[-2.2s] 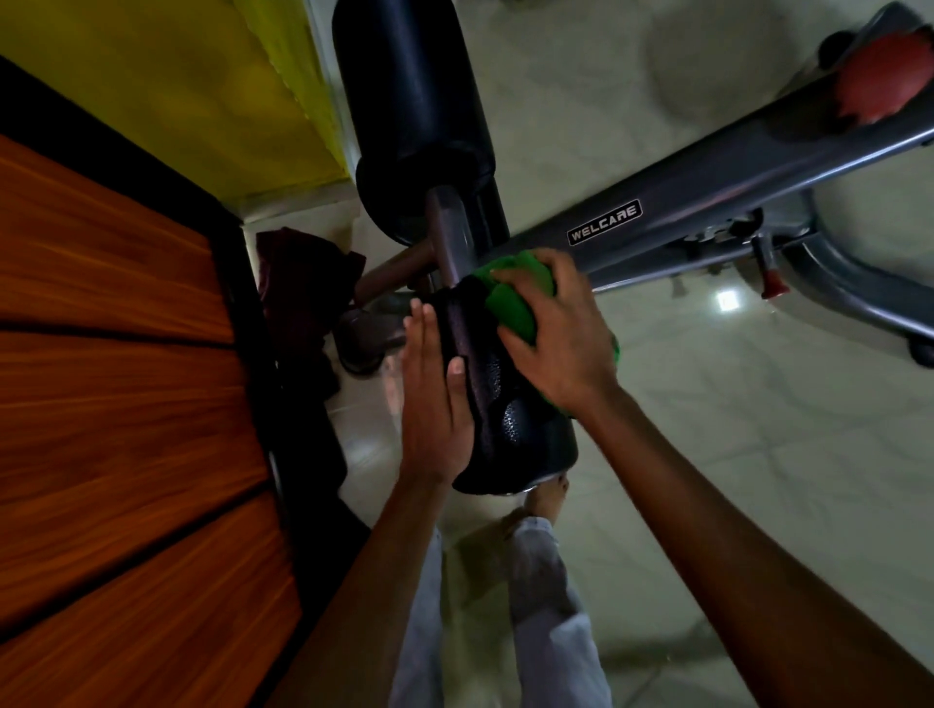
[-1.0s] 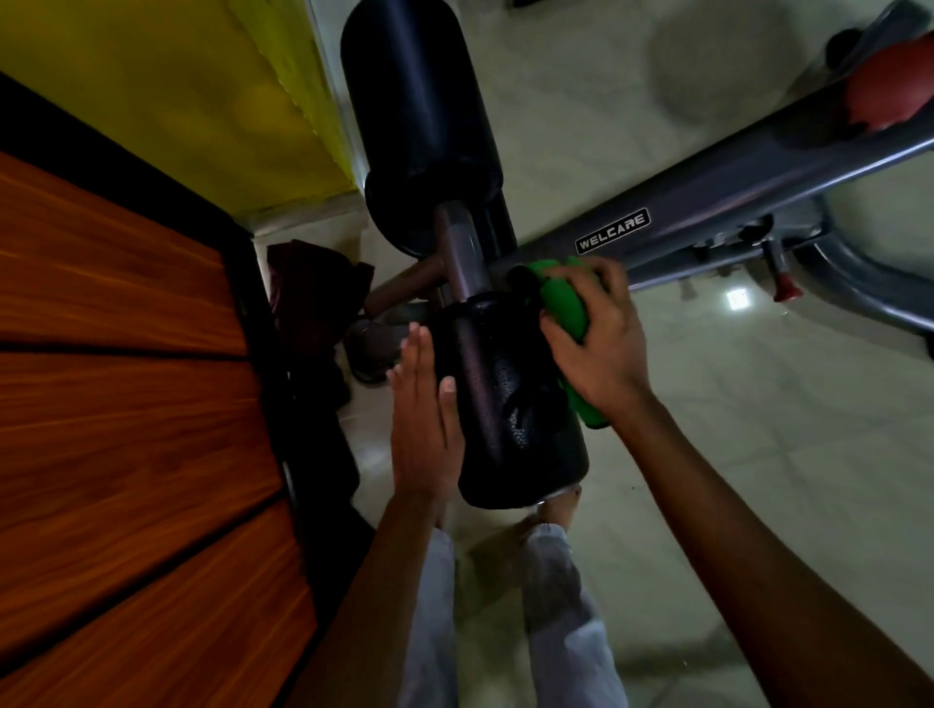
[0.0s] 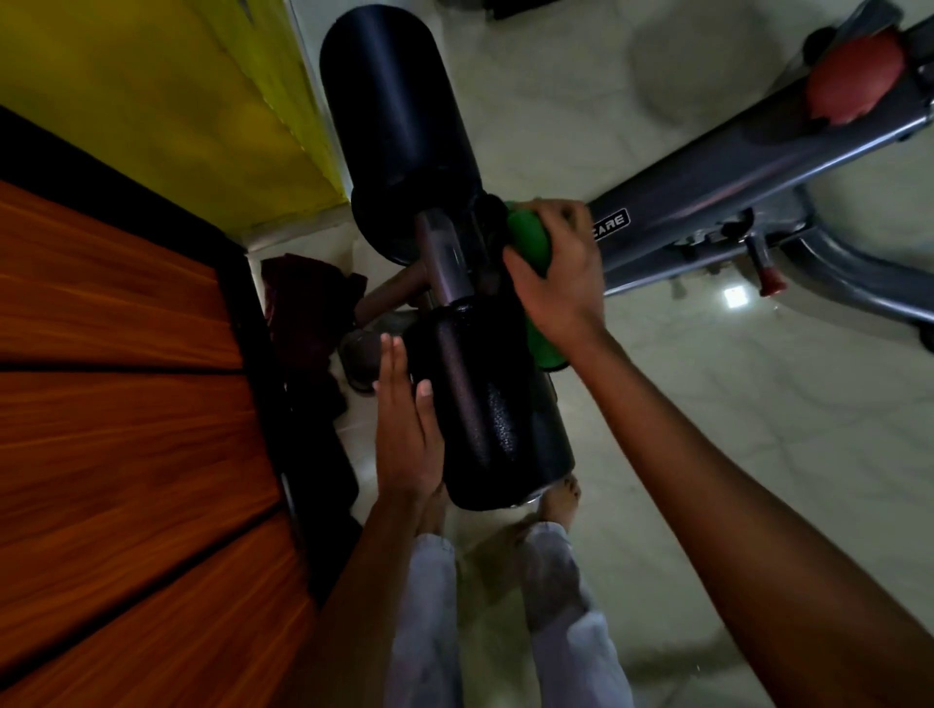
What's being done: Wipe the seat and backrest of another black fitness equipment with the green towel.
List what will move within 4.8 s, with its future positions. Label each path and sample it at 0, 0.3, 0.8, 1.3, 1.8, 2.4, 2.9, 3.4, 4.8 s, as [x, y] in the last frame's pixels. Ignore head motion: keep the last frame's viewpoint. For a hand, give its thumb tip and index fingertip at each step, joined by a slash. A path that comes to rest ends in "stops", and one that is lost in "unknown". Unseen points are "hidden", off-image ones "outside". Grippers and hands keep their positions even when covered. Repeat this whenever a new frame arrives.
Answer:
green towel: [531, 277] [516, 324] [517, 359] [523, 262] [404, 118] [399, 26] [437, 126] [410, 98] [400, 91]
left hand: [418, 378]/[391, 340] [461, 358]/[435, 314] [453, 362]/[427, 316] [404, 282]/[381, 239] [336, 64]/[331, 52] [345, 91]/[332, 64] [373, 42]/[347, 15] [356, 92]/[335, 64] [351, 96]/[336, 79]
right hand: [512, 249]/[521, 206] [494, 348]/[494, 296] [485, 372]/[490, 331] [490, 248]/[488, 201] [378, 132]/[387, 92] [370, 38]/[387, 15] [422, 152]/[424, 113] [381, 119]/[395, 80] [371, 116]/[379, 70]

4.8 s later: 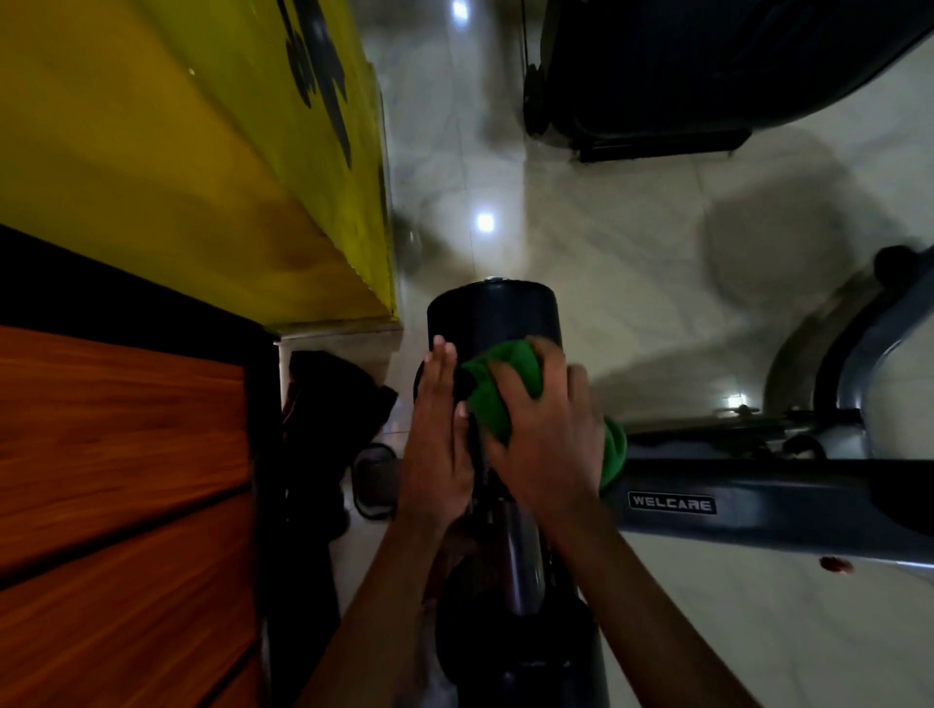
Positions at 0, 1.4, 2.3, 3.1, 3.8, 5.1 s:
green towel: [520, 394] [521, 339] [591, 475] [569, 513] [536, 405] [524, 329]
left hand: [467, 394]/[448, 346] [466, 376]/[448, 334] [487, 367]/[467, 315] [511, 360]/[490, 304] [472, 377]/[453, 330] [451, 373]/[438, 326]
right hand: [482, 414]/[500, 362] [485, 352]/[499, 306] [555, 495]/[568, 435] [547, 538]/[550, 471] [497, 424]/[516, 366] [488, 327]/[505, 280]

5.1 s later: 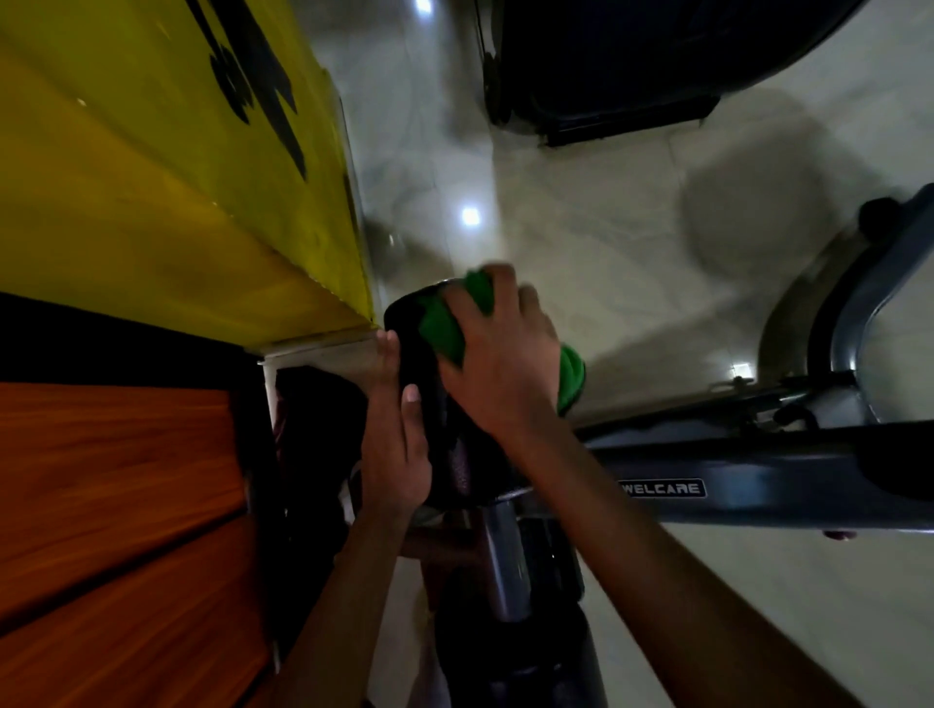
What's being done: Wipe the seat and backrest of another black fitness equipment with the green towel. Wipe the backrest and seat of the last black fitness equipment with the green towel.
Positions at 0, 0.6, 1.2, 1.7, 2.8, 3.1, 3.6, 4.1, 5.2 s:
green towel: [479, 330] [516, 472] [613, 405] hidden hidden hidden hidden hidden hidden
left hand: [408, 383]/[391, 336] [418, 386]/[396, 338] [460, 416]/[440, 320] unknown
right hand: [441, 333]/[455, 282] [481, 519]/[492, 442] [544, 325]/[573, 254] unknown

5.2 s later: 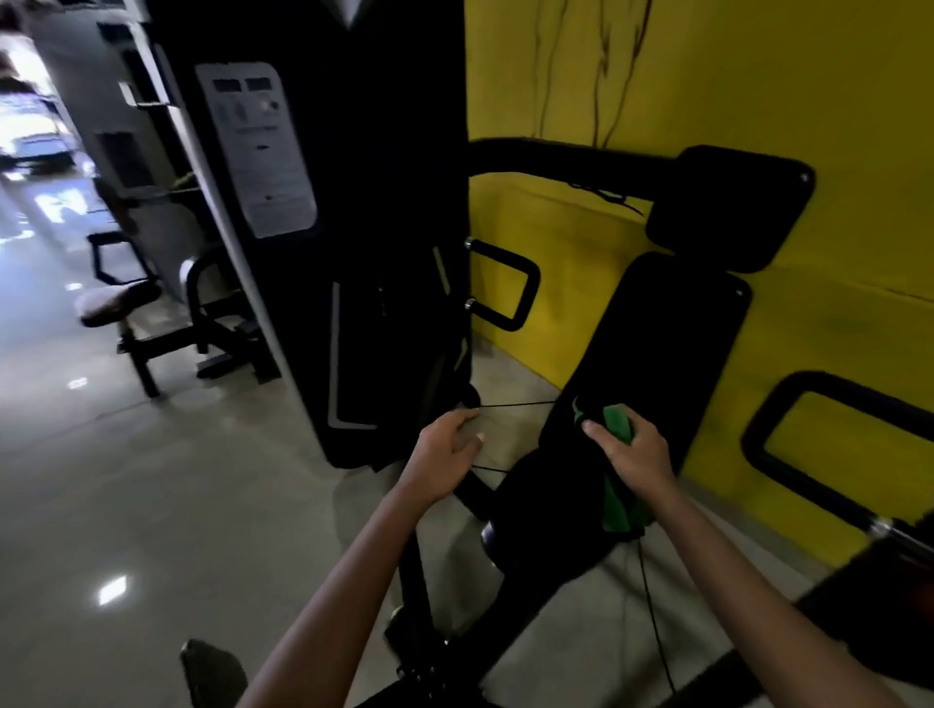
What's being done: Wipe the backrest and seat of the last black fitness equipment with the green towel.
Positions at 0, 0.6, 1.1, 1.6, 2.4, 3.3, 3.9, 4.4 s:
green towel: [616, 467] [604, 424] [655, 412] [669, 396] [707, 310] [692, 214] [716, 235] [730, 252]
left hand: [482, 434]/[477, 408] [518, 396]/[516, 378] [555, 383]/[554, 368] [576, 357]/[577, 344] [647, 260]/[654, 245] [642, 207]/[662, 173] [684, 187]/[702, 152] [686, 198]/[701, 144]
right hand: [589, 423]/[598, 412] [576, 383]/[589, 377] [635, 362]/[637, 368] [648, 351]/[653, 346] [701, 266]/[713, 281] [667, 227]/[670, 202] [685, 247]/[685, 232] [705, 260]/[708, 239]

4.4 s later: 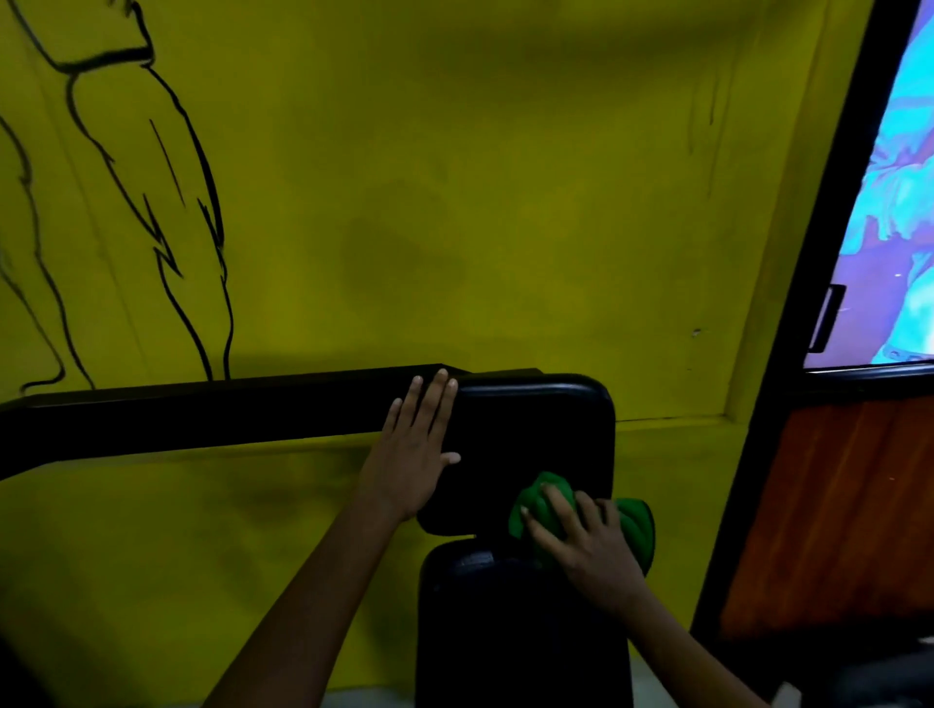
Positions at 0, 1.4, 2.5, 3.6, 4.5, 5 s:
green towel: [576, 521] [615, 424] [524, 382] [627, 412] [581, 559] [573, 561]
left hand: [460, 458]/[446, 381] [473, 452]/[437, 373] [466, 468]/[416, 399] [541, 420]/[525, 363] stops
right hand: [548, 544]/[531, 510] [577, 417]/[585, 374] [472, 385]/[475, 357] [617, 388]/[617, 397] [599, 519]/[587, 532] [582, 520]/[583, 524]

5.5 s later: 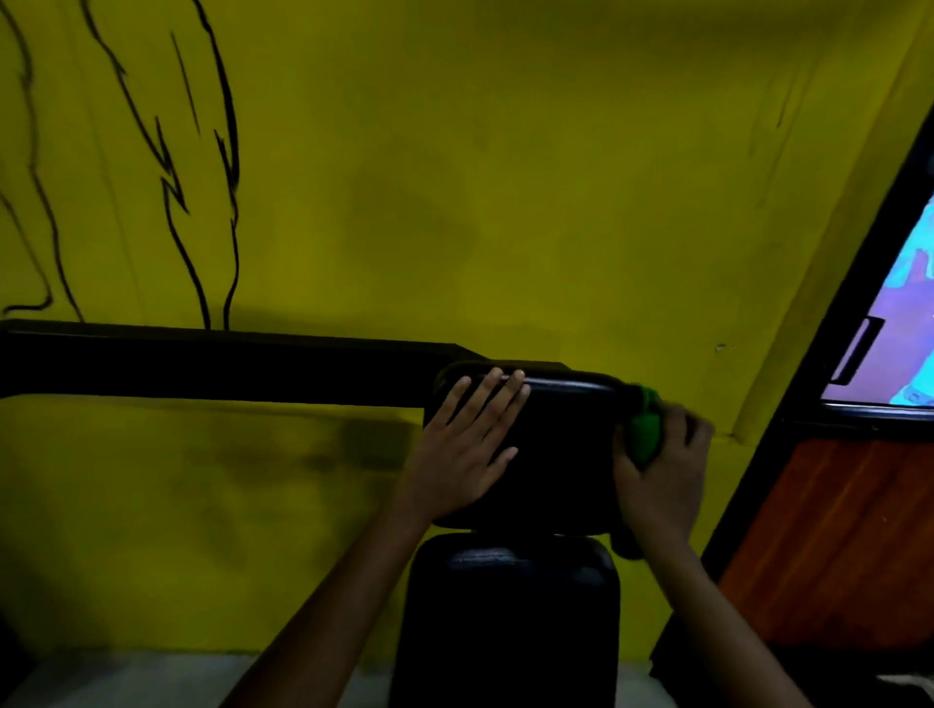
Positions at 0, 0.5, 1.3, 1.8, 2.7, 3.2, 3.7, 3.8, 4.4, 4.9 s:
green towel: [642, 450] [545, 378] [440, 481] [472, 508] [615, 587] [610, 590] [618, 686] [614, 606] [588, 610] [568, 667]
left hand: [514, 442]/[516, 384] [480, 613]/[475, 549] [436, 635]/[404, 577] [448, 627]/[413, 570] [450, 625]/[415, 541] [463, 642]/[465, 538] [450, 635]/[462, 541] stops
right hand: [617, 428]/[650, 410] [480, 395]/[499, 360] [415, 559]/[416, 539] [420, 563]/[427, 551] [575, 598]/[577, 547] [572, 599]/[585, 554] [567, 682]/[563, 659] [568, 609]/[571, 580] [541, 619]/[539, 592] [517, 683]/[506, 660]

